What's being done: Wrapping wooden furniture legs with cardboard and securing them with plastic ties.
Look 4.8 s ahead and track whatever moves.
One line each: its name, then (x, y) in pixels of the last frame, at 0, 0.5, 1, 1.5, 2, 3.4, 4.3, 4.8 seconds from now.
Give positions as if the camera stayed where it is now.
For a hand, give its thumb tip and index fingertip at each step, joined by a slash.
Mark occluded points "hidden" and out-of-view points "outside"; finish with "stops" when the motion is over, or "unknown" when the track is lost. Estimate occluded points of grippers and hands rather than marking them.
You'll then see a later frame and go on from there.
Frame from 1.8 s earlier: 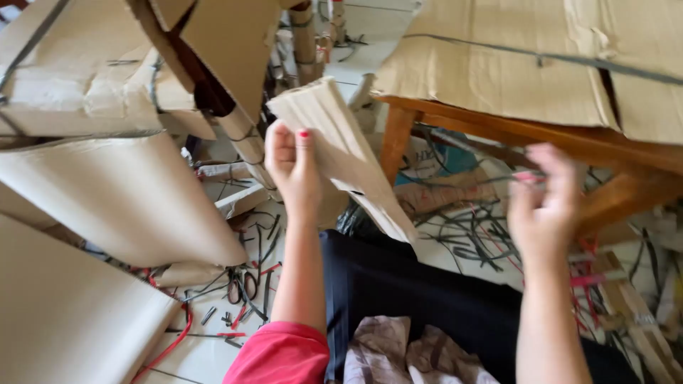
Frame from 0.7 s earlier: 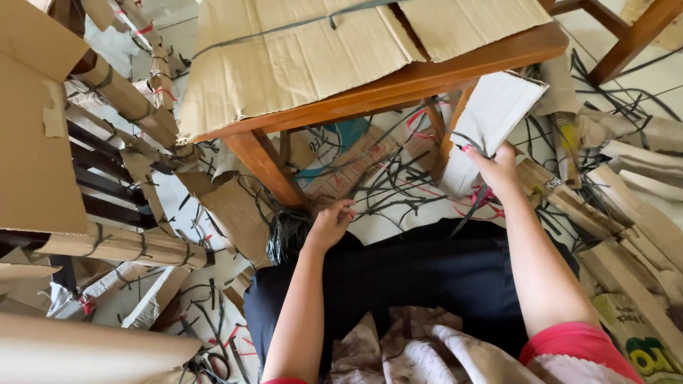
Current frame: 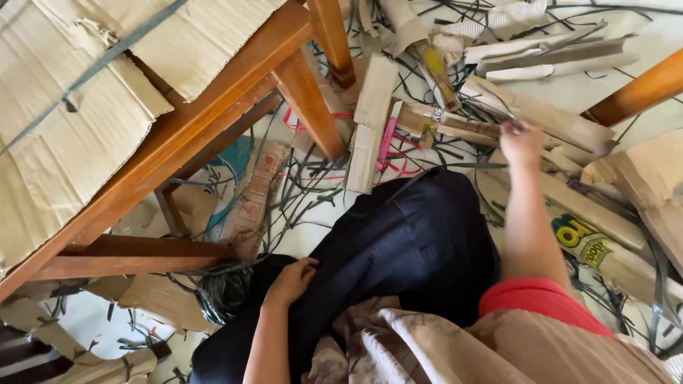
gray plastic tie: (508, 115) (477, 137) (440, 126) hidden hidden hidden hidden (383, 164)
folded cardboard strip with yellow label: (448, 124) (449, 130) (446, 52) (320, 131) (317, 118) (316, 193) (339, 204) (339, 204)
flared creased cardboard piece: hidden hidden hidden hidden hidden (629, 170) (328, 131) (338, 144)
left hand: (311, 272)/(317, 263) (328, 279)/(334, 269) (339, 250)/(339, 236) (338, 144)/(319, 143) (324, 136)/(301, 146) (303, 204)/(297, 198) (326, 196)/(283, 153) (346, 174)/(311, 140)
right hand: (499, 123)/(502, 123) (477, 136)/(478, 134) (422, 128)/(420, 125) (355, 171)/(351, 159) (358, 141)/(349, 130) (629, 219)/(658, 209) (347, 129)/(359, 124) (333, 159)/(351, 121)

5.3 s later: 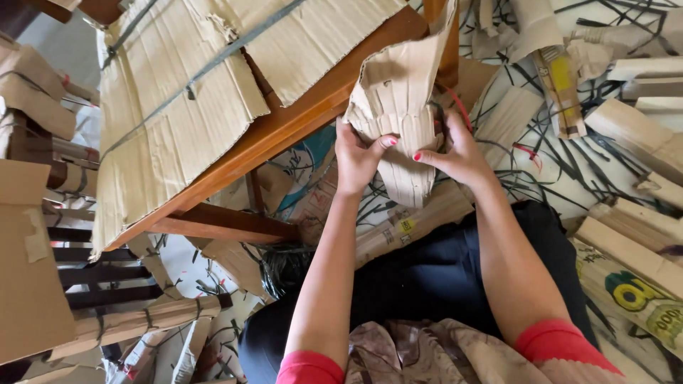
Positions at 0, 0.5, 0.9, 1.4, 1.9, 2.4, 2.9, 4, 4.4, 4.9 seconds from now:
gray plastic tie: (442, 128) (426, 135) (415, 141) hidden hidden hidden hidden hidden hidden hidden
flared creased cardboard piece: (400, 117) (369, 158) (377, 125) (257, 216) (254, 226) (363, 186) (366, 182) (404, 105) (398, 99) (403, 89)
red plastic strap loop: (457, 107) (457, 107) (457, 107) (457, 107) (475, 134) (482, 123) (576, 114) (629, 158) stops
long narrow cardboard sleeve: (436, 105) (436, 105) (436, 105) (436, 105) (446, 143) (481, 147) (548, 64) (528, 109) stops
left hand: (393, 141)/(359, 111) (371, 176)/(350, 156) (352, 151)/(334, 147) (282, 251)/(276, 257) (278, 263)/(270, 249) (337, 225)/(330, 211) (346, 226)/(335, 218) (368, 132)/(361, 129) (371, 140)/(350, 123) (429, 76)/(377, 98)
right hand: (412, 160)/(431, 119) (392, 195)/(398, 153) (413, 155)/(430, 120) (431, 179)/(426, 160) (493, 170)/(493, 167) (448, 159)/(452, 131) (564, 149)/(606, 138) (419, 116)/(448, 107) (420, 127)/(437, 93) (425, 127)/(432, 88)

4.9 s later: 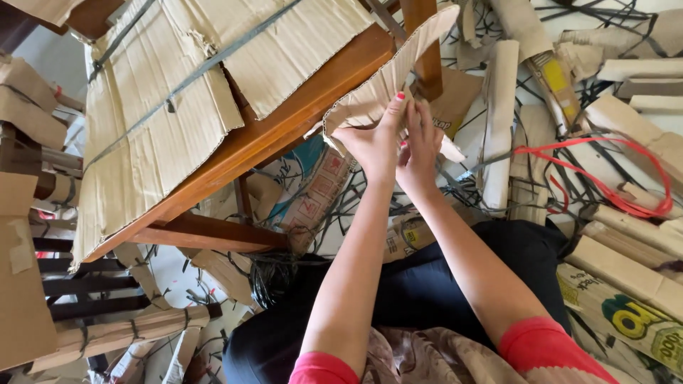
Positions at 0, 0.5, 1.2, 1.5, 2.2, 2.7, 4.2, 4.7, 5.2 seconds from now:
gray plastic tie: hidden (516, 95) (429, 132) (423, 128) (441, 139) hidden (357, 218) (398, 151) (389, 173)
flared creased cardboard piece: (379, 101) (388, 111) (382, 111) (380, 108) (380, 107) (386, 129) (353, 190) (350, 199) (335, 199)
left hand: (399, 90)/(352, 110) (402, 117)/(357, 114) (403, 111)/(359, 117) (402, 117)/(360, 112) (401, 135)/(360, 131) (408, 146)/(391, 117) (385, 213)/(372, 176) (373, 215)/(366, 186) (379, 212)/(370, 182)
right hand: (405, 137)/(408, 100) (532, 117)/(538, 96) (415, 133)/(422, 133) (404, 142)/(403, 152) (422, 148)/(415, 165) (410, 140)/(414, 151) (324, 212)/(374, 164) (329, 203)/(334, 163) (305, 196)/(356, 137)

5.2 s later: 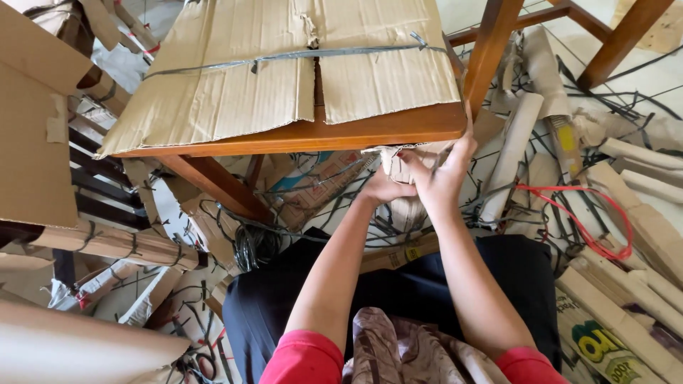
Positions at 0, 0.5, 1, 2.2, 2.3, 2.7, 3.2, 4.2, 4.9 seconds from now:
gray plastic tie: (476, 151) (469, 164) (434, 143) (451, 151) (461, 154) (436, 203) (483, 140) (512, 108) (489, 100)
left hand: (429, 194)/(422, 170) (428, 194)/(418, 169) (426, 188)/(422, 165) (427, 185)/(420, 162) (426, 184)/(418, 160) (432, 185)/(424, 160) (425, 186)/(413, 156) (408, 193)/(401, 166) (413, 192)/(404, 165)
right hand: (404, 146)/(471, 108) (398, 149)/(464, 104) (396, 138)/(461, 91) (410, 124)/(456, 88) (411, 117)/(454, 80) (441, 132)/(466, 91) (440, 137)/(445, 91) (468, 132)/(471, 148) (438, 122)/(426, 109)

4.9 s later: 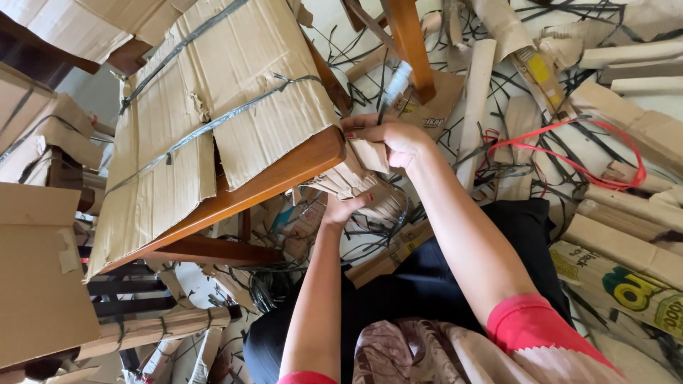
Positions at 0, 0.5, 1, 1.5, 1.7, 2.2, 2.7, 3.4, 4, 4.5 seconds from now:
gray plastic tie: (392, 94) (394, 93) (428, 110) (418, 206) (420, 215) (421, 160) (431, 122) (412, 147) (397, 187) (388, 209)
flared creased cardboard piece: (357, 173) (355, 173) (348, 178) (355, 185) (367, 187) (359, 189) (355, 192) (330, 190) (358, 176) (352, 180)
left hand: (376, 198)/(361, 173) (379, 196)/(364, 174) (371, 186)/(302, 195) (336, 125)/(347, 122) (370, 114)/(362, 82) (341, 97)/(352, 102) (350, 93)/(355, 103) (312, 192)/(300, 188) (339, 162)/(350, 149) (339, 157)/(342, 152)
right hand: (349, 137)/(340, 126) (354, 133)/(341, 118) (367, 117)/(366, 113) (383, 171)/(405, 140) (386, 169)/(409, 143) (378, 148)/(390, 135) (393, 95)/(391, 108) (353, 138)/(333, 121) (394, 114)/(391, 110) (387, 111)/(390, 108)

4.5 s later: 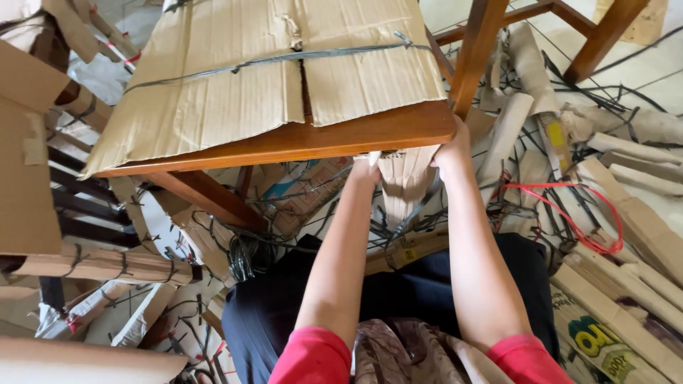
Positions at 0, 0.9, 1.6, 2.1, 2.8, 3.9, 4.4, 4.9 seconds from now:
gray plastic tie: (411, 213) (423, 171) (409, 193) (408, 203) (398, 187) (372, 168) (396, 166) (388, 172)
flared creased cardboard piece: (406, 173) (393, 165) stops
left hand: (376, 150)/(380, 146) (417, 169)/(429, 171) (421, 184)/(424, 178) (408, 185)/(418, 178) (387, 193)/(402, 202) (343, 177)/(342, 178) (370, 211)/(365, 215) (357, 151)/(367, 177)
right hand: (447, 122)/(447, 121) (426, 184)/(415, 181) (428, 183)/(427, 175) (412, 183)/(411, 187) (419, 162)/(409, 158) (437, 145)/(422, 151) (411, 185)/(418, 199) (407, 174)/(420, 187)

